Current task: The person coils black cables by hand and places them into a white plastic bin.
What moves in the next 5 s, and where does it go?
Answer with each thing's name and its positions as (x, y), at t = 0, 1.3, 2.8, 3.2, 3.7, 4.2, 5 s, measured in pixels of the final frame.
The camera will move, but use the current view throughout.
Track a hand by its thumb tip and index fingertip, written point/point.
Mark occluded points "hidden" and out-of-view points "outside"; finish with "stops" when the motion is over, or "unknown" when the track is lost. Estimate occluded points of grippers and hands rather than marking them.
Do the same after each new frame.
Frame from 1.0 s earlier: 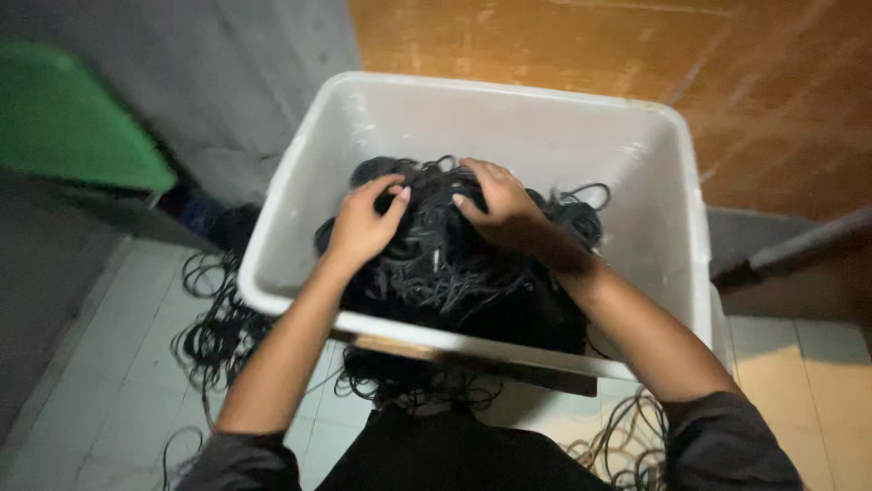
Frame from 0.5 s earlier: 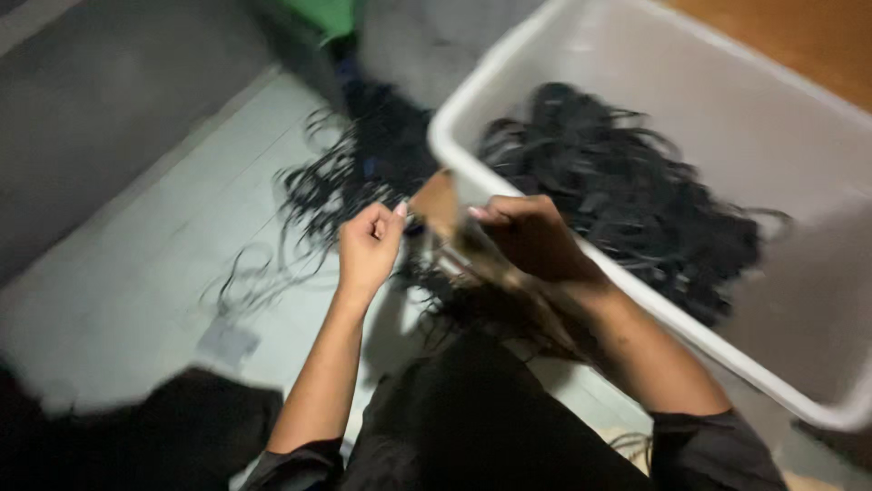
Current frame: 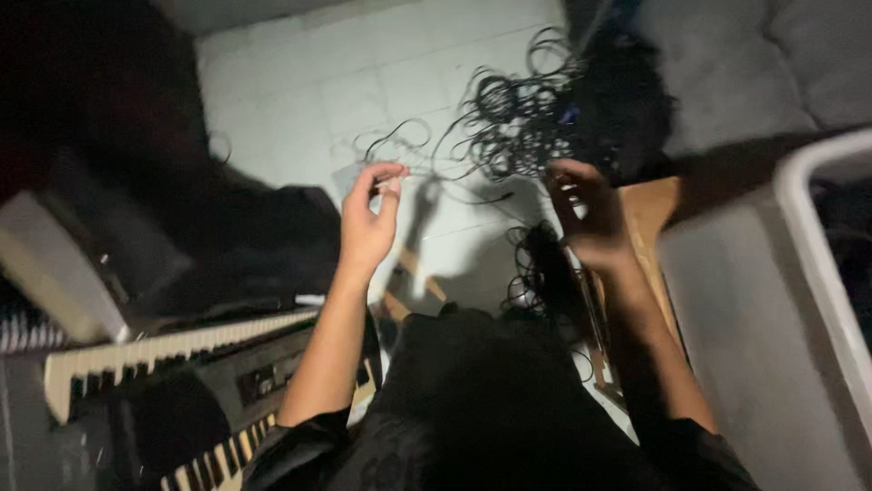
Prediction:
left hand: (397, 181)/(399, 168) outside outside outside outside (399, 82)/(404, 96) (412, 135)/(416, 141)
right hand: (553, 193)/(556, 166) outside outside outside outside (316, 79)/(318, 93) (377, 134)/(375, 148)

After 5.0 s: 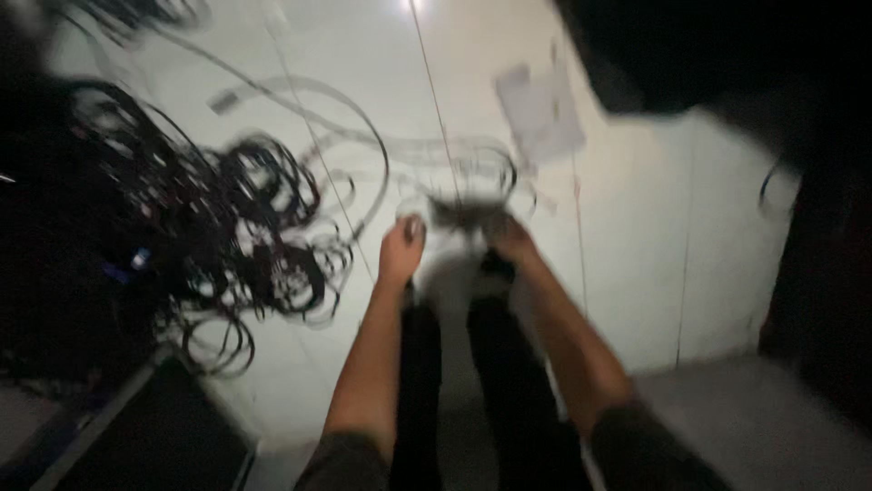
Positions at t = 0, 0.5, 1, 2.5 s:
long black cable: (463, 184) (470, 216) (471, 251) hidden
left hand: (423, 224)/(416, 213) (454, 229)/(450, 215) (463, 275)/(464, 255) unknown
right hand: (492, 226)/(496, 203) (488, 205)/(504, 196) (481, 247)/(459, 251) unknown

